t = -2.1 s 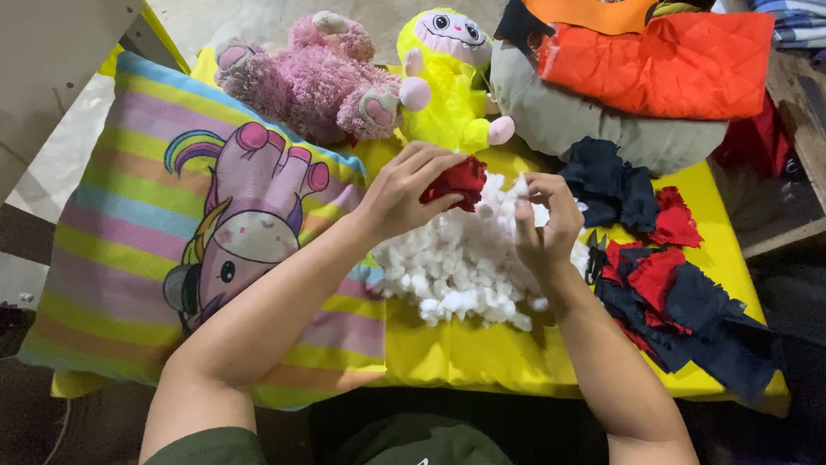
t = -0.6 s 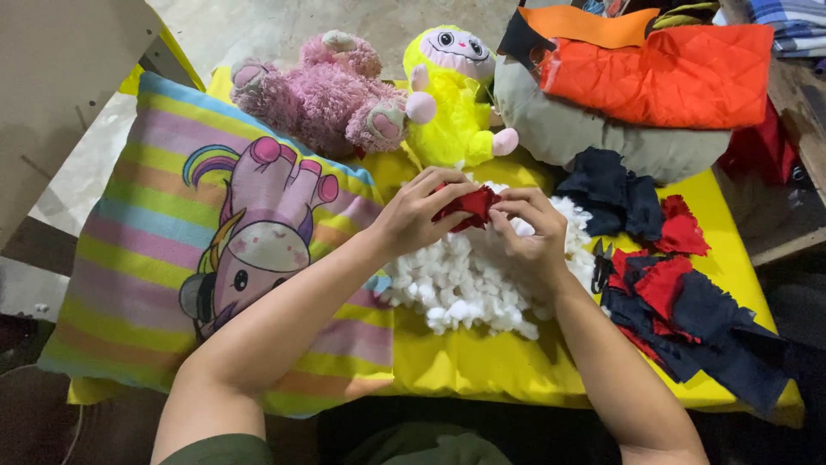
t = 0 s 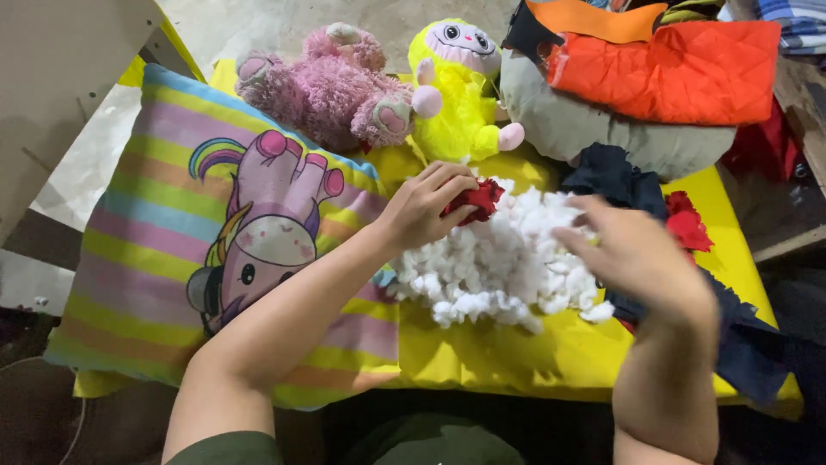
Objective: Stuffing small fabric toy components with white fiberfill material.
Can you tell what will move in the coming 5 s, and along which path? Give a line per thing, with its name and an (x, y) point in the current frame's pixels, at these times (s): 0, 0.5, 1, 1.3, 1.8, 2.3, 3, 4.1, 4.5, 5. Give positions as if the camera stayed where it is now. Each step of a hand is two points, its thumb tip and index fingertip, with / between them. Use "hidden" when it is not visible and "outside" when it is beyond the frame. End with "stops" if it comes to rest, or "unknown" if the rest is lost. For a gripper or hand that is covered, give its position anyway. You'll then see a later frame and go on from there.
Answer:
small red fabric pouch: (476, 200) (473, 201) (473, 191) (469, 186) (482, 202) (498, 197) (489, 196) (481, 212) (484, 205) (487, 209)
left hand: (473, 205)/(473, 186) (473, 208)/(474, 187) (466, 190)/(473, 178) (463, 184)/(466, 182) (469, 191)/(479, 186) (469, 194)/(487, 180) (488, 213)/(484, 188) (479, 217)/(473, 208) (481, 211)/(474, 209) (473, 216)/(466, 213)
right hand: (558, 224)/(560, 191) (607, 195)/(621, 178) (507, 201)/(505, 198) (552, 204)/(552, 161) (479, 212)/(484, 183) (493, 207)/(507, 194) (484, 207)/(492, 195) (488, 218)/(485, 212) (483, 210)/(482, 194) (491, 212)/(494, 205)

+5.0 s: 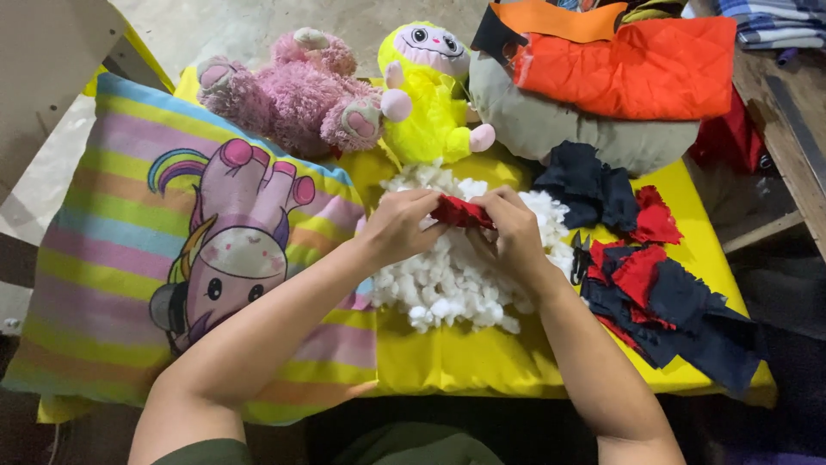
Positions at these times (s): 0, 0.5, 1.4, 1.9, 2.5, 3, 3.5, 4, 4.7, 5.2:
left hand: (448, 219)/(440, 217) (452, 218)/(448, 217) (448, 222)/(450, 212) (455, 204)/(457, 213) (463, 218)/(459, 208) (464, 215)/(460, 206) (456, 219)/(450, 205) (454, 211)/(453, 204) (457, 209)/(458, 202) (450, 219)/(456, 209)
right hand: (464, 215)/(466, 208) (460, 217)/(462, 211) (456, 226)/(464, 216) (471, 211)/(481, 217) (462, 210)/(469, 209) (476, 206)/(476, 209) (477, 208)/(468, 203) (485, 205)/(471, 205) (467, 210)/(465, 200) (457, 217)/(454, 213)

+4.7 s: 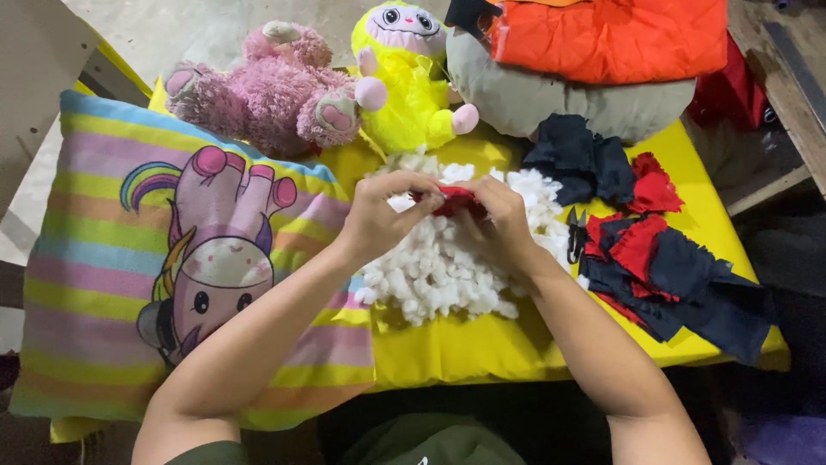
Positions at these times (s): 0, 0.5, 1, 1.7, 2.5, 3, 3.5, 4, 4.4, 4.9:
small red fabric pouch: (453, 200) (448, 206) (459, 194) (459, 184) (461, 186) (453, 195) (440, 194) (433, 193) (437, 199) (435, 202)
left hand: (439, 198)/(439, 190) (434, 209)/(438, 198) (433, 193)/(436, 191) (432, 198)/(431, 180) (401, 161)/(402, 171) (435, 198)/(437, 184) (443, 205)/(430, 189) (442, 202)/(432, 193) (446, 211)/(435, 196) (443, 210)/(437, 197)
right hand: (449, 197)/(446, 188) (440, 206)/(436, 202) (453, 190)/(451, 182) (470, 178)/(468, 179) (465, 181)/(470, 180) (453, 189)/(458, 189) (456, 198)/(449, 192) (449, 197)/(442, 201) (445, 197)/(449, 200) (445, 198)/(442, 200)

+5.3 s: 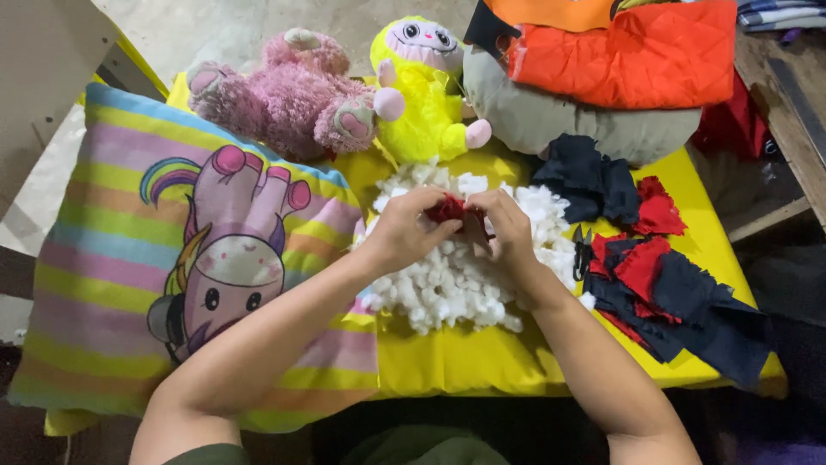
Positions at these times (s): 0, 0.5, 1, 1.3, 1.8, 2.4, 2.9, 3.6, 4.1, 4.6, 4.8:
small red fabric pouch: (449, 211) (453, 212) (456, 217) (460, 217) (471, 223) (460, 218) (458, 224) (464, 213) (467, 211) (459, 212) (458, 212)
left hand: (460, 221)/(452, 211) (459, 219)/(456, 209) (458, 218)/(453, 213) (456, 221)/(447, 216) (458, 233)/(456, 218) (447, 210)/(456, 204) (449, 215)/(453, 206) (428, 181)/(430, 178) (447, 208)/(454, 189) (448, 205)/(439, 202) (449, 205)/(439, 208)
right hand: (461, 208)/(460, 210) (466, 211)/(463, 213) (468, 210)/(464, 212) (478, 211)/(471, 213) (477, 210)/(474, 213) (457, 210)/(458, 200) (461, 210)/(455, 210) (472, 203)/(473, 203) (471, 205)/(476, 190) (458, 209)/(463, 199) (463, 209)/(464, 200)

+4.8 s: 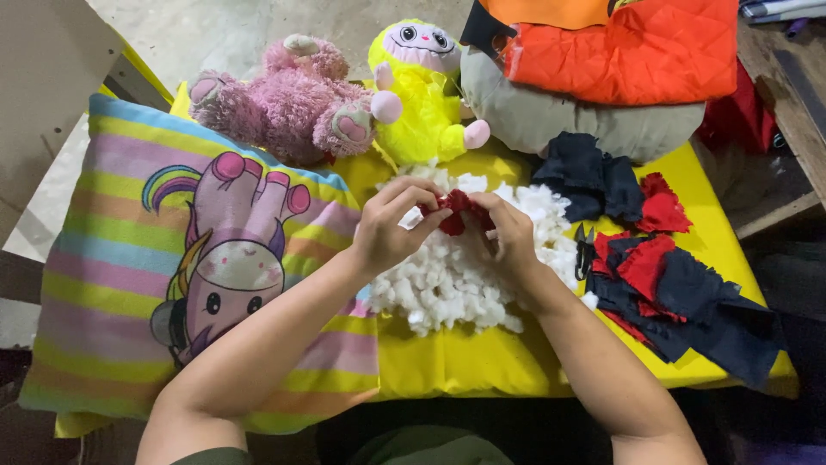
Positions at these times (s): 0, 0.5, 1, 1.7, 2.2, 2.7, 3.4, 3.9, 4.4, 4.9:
left hand: (446, 205)/(436, 208) (452, 212)/(443, 213) (455, 206)/(455, 203) (460, 224)/(449, 208) (454, 214)/(449, 212) (455, 213)/(452, 208) (457, 219)/(458, 214) (455, 213)/(441, 209) (445, 197)/(443, 185) (435, 211)/(443, 171)
right hand: (460, 209)/(462, 200) (465, 211)/(465, 202) (456, 209)/(458, 209) (459, 210)/(466, 207) (460, 213)/(461, 205) (462, 210)/(462, 208) (462, 206)/(460, 213) (465, 206)/(461, 213) (463, 207)/(460, 213) (489, 194)/(496, 189)

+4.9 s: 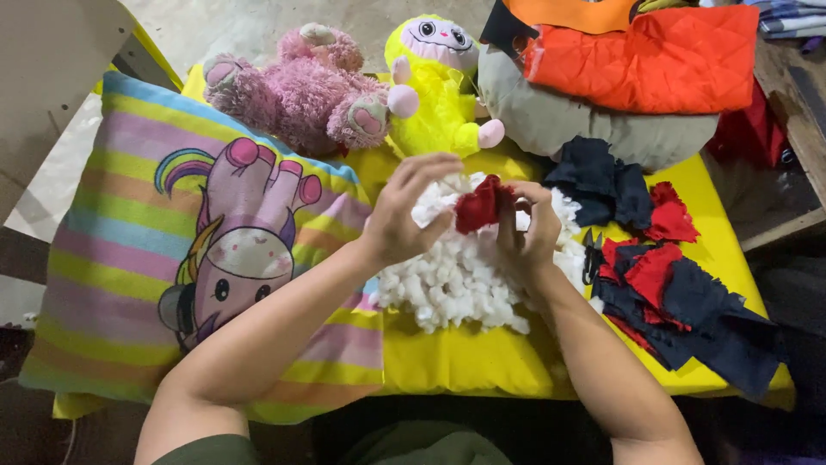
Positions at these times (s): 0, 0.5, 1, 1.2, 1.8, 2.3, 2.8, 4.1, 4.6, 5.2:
small red fabric pouch: (481, 205) (472, 210) (468, 220) (465, 221) (468, 196) (465, 195) (465, 204) (452, 205) stops
left hand: (449, 209)/(461, 169) (477, 230)/(470, 198) (462, 238)/(469, 217) (453, 236)/(467, 218) (458, 210)/(459, 193) (458, 208)/(452, 188) (465, 229)/(463, 200) (464, 225)/(450, 222) (463, 221)/(444, 223) (462, 223)/(443, 219)
right hand: (504, 194)/(510, 190) (490, 200)/(491, 196) (487, 201)/(480, 200) (485, 203)/(478, 201) (462, 222)/(485, 168) (478, 213)/(490, 178) (470, 221)/(475, 232) (470, 218)/(478, 229) (465, 222)/(473, 234) (469, 218)/(480, 233)

